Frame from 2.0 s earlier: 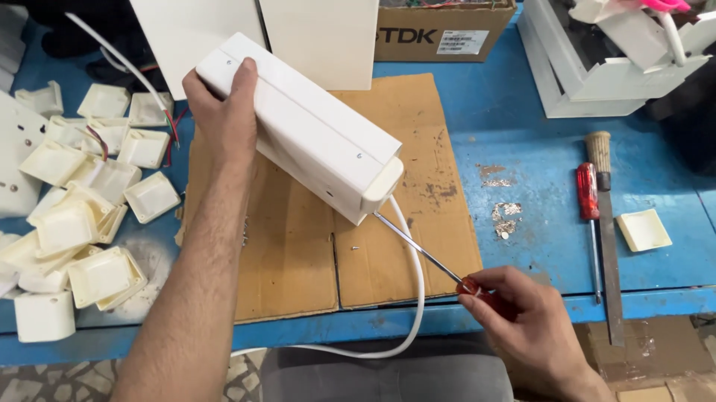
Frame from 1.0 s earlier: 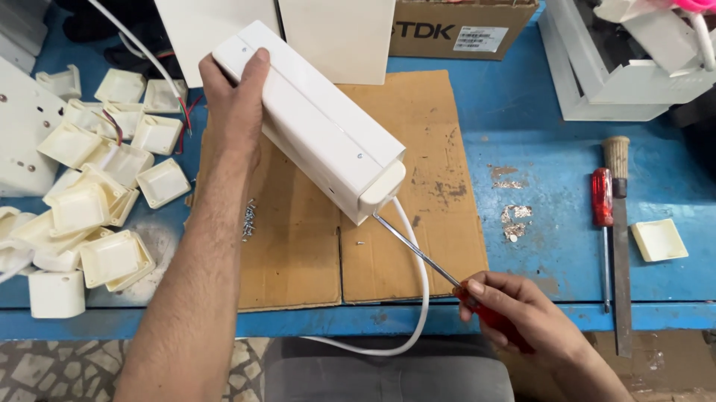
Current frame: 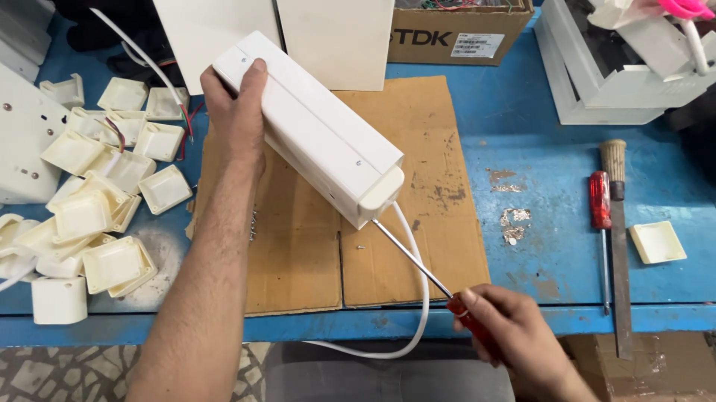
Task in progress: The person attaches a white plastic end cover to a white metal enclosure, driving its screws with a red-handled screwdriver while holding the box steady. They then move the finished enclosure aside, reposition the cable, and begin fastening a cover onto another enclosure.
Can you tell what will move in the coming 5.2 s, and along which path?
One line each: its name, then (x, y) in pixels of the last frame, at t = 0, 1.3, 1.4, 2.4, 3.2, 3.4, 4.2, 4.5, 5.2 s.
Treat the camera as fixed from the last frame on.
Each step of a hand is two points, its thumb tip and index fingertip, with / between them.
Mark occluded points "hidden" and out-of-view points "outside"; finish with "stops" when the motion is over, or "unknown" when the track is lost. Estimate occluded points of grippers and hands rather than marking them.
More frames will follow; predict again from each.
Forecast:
large red-handled screwdriver: (445, 293) (451, 285) (454, 279) (448, 292) (451, 287) (451, 284) (451, 282) (450, 281) (456, 289)
right hand: (470, 298)/(458, 306) (466, 308)/(472, 297) (472, 302)/(476, 287) (467, 287)/(458, 303) (464, 290)/(464, 300) (462, 295)/(465, 299) (458, 294)/(463, 288) (461, 290)/(459, 296) (460, 286)/(459, 299)

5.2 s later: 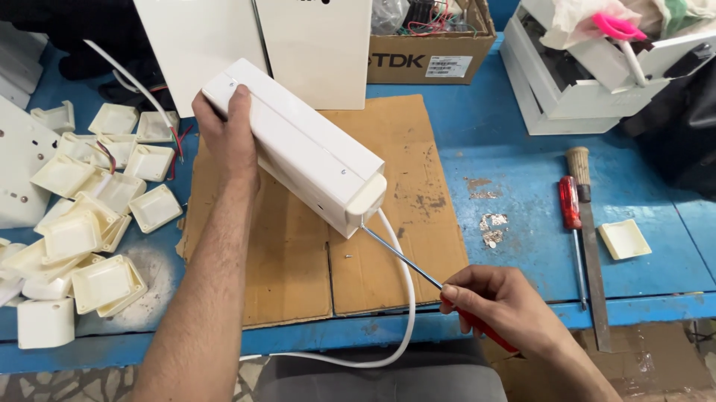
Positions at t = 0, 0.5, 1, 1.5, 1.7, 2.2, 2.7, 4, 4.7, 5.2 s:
white metal enclosure with end cover and cable: (295, 145) (294, 146) (294, 144) (296, 145) (296, 145) (296, 146) (294, 149) (296, 145) (292, 145) (274, 150)
large red-handled screwdriver: (441, 289) (441, 287) (441, 288) (444, 288) (444, 288) (444, 287) (435, 237) (398, 216) (413, 196) (412, 209)
left hand: (240, 92)/(214, 82) (239, 93)/(211, 85) (239, 92)/(213, 84) (239, 93)/(213, 85) (238, 94)/(213, 85) (239, 94)/(215, 85) (363, 115)/(351, 88) (362, 128)/(360, 120) (358, 131)/(355, 129) (339, 133)/(334, 132)
right hand: (445, 286)/(445, 300) (450, 286)/(445, 296) (452, 283)/(447, 298) (453, 281)/(449, 297) (454, 280)/(451, 298) (455, 278)/(451, 296) (410, 236)/(403, 246) (376, 199)/(371, 216) (389, 209)/(414, 198) (340, 244)/(366, 194)

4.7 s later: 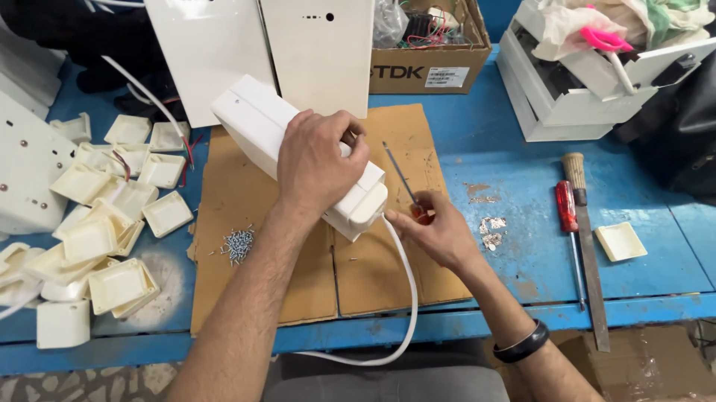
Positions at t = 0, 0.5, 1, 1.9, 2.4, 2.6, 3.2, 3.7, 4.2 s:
white metal enclosure with end cover and cable: (298, 155) (281, 160) (283, 171) (316, 157) (343, 165) (340, 168) (341, 172) (343, 169) (339, 165)
large red-handled screwdriver: (413, 201) (421, 215) stops
small red-handled screwdriver: (571, 231) (571, 231) (571, 231) (577, 219) (623, 220) (657, 212) (670, 205) (663, 194) (568, 148)
metal file with wooden handle: (586, 243) (586, 243) (586, 243) (596, 213) (649, 213) (681, 198) (711, 205) outside (673, 173)
cream square plastic cover: (620, 241) (620, 241) (620, 241) (636, 233) (686, 233) outside outside stops
left hand: (359, 140)/(355, 139) (341, 143)/(336, 142) (317, 171)/(310, 164) (351, 158)/(322, 134) (367, 153)/(336, 133) (357, 154)/(329, 132) (354, 152)/(330, 130) (356, 152)/(331, 131) (350, 151)/(326, 133)
right hand: (390, 214)/(413, 203) (344, 248)/(367, 200) (336, 248)/(376, 189) (574, 240)/(603, 221) (639, 240)/(643, 226) (669, 235)/(669, 224) outside/(714, 221) (703, 219)/outside (652, 211)/(680, 191)

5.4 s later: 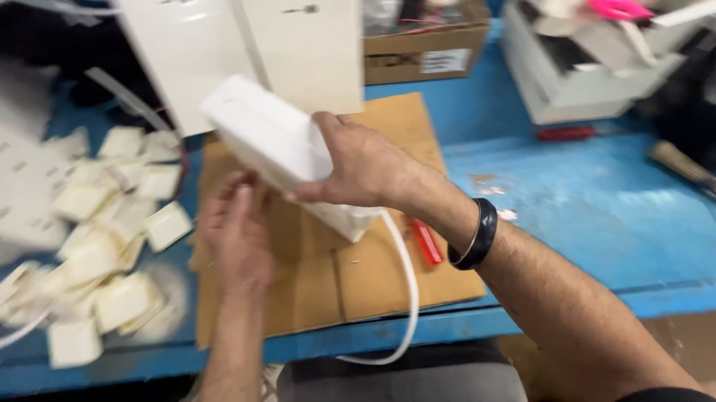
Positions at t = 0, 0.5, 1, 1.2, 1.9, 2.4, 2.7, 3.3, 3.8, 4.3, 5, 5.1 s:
white metal enclosure with end cover and cable: (289, 154) (295, 159) (635, 239) hidden outside outside (639, 233) stops
white metal enclosure with terminal block and cable: (304, 50) (304, 50) (304, 50) (304, 50) (304, 50) (304, 50) (304, 50) (304, 50) (307, 37) (320, 45) (327, 147) (330, 154)
left hand: (240, 190)/(237, 175) (303, 205)/(307, 192) (523, 286)/(503, 224) (660, 397)/(640, 315) outside/(514, 362) (518, 401)/(505, 359) (500, 398)/(486, 361) (459, 347)/(456, 305) (288, 5)/outside (292, 65)/outside (280, 221)/(283, 178) (285, 226)/(289, 188)
right hand: (292, 188)/(315, 115) (312, 195)/(320, 115) (604, 255)/(672, 142) outside outside outside (692, 276)/(704, 292) (550, 369)/(567, 346) unknown

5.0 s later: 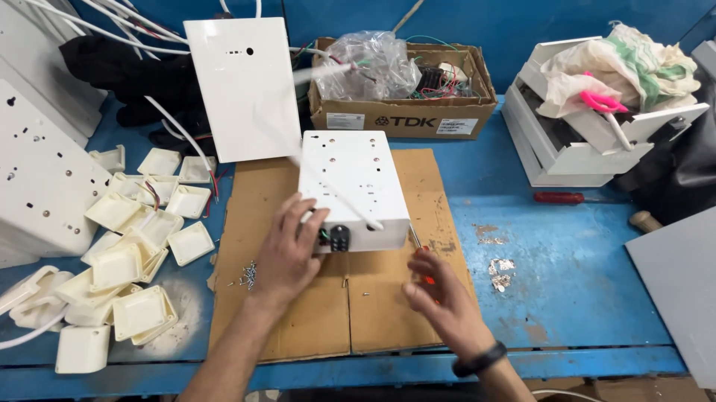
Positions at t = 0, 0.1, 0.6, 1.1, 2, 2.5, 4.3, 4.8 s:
white metal enclosure with terminal block and cable: (351, 188) (353, 194) (359, 193) (359, 192) (355, 189) (373, 197) (367, 200) (367, 200)
white metal enclosure with terminal block and cable: (244, 89) (244, 89) (244, 89) (244, 89) (244, 89) (244, 89) (244, 89) (240, 104)
left hand: (313, 251)/(325, 212) (317, 257)/(329, 222) (324, 260)/(327, 215) (339, 206)/(319, 179) (393, 231)/(348, 178) (405, 255)/(352, 204) (61, 359)/(47, 342) unknown
right hand: (412, 286)/(420, 252) (418, 253)/(413, 241) (403, 222)/(389, 220) (405, 237)/(385, 227) (396, 316)/(391, 303) (391, 337)/(387, 326) (397, 283)/(397, 275) (396, 282)/(396, 272)

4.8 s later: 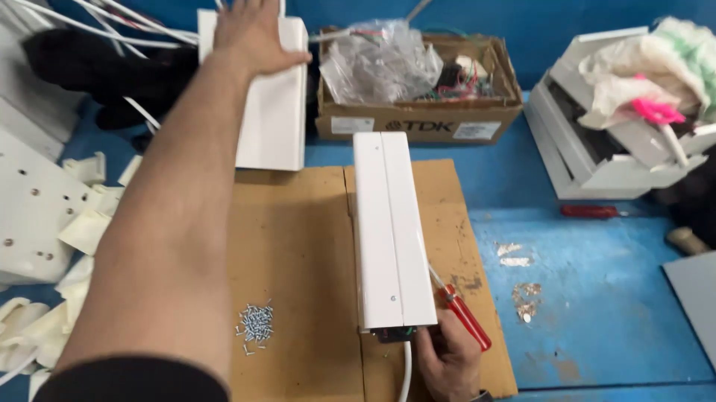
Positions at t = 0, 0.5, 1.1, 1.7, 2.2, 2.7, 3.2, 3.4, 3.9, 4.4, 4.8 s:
large red-handled screwdriver: (453, 297) (453, 297) (453, 297) (453, 297) (453, 297) (467, 307) (477, 318) (476, 337) stops
white metal enclosure with terminal block and cable: (393, 232) (393, 232) (393, 232) (393, 232) (388, 228) (394, 230) (405, 224) stops
white metal enclosure with terminal block and cable: (239, 126) (231, 132) (223, 145) (227, 187) (222, 184) stops
right hand: (422, 327)/(422, 315) (419, 331)/(421, 318) (418, 331)/(423, 326) (413, 327)/(417, 319) (467, 319)/(477, 300) (464, 325)/(478, 301) (473, 360)/(493, 341) (474, 359)/(495, 340) (476, 362)/(497, 341) (466, 356)/(492, 327) (484, 383)/(507, 345)

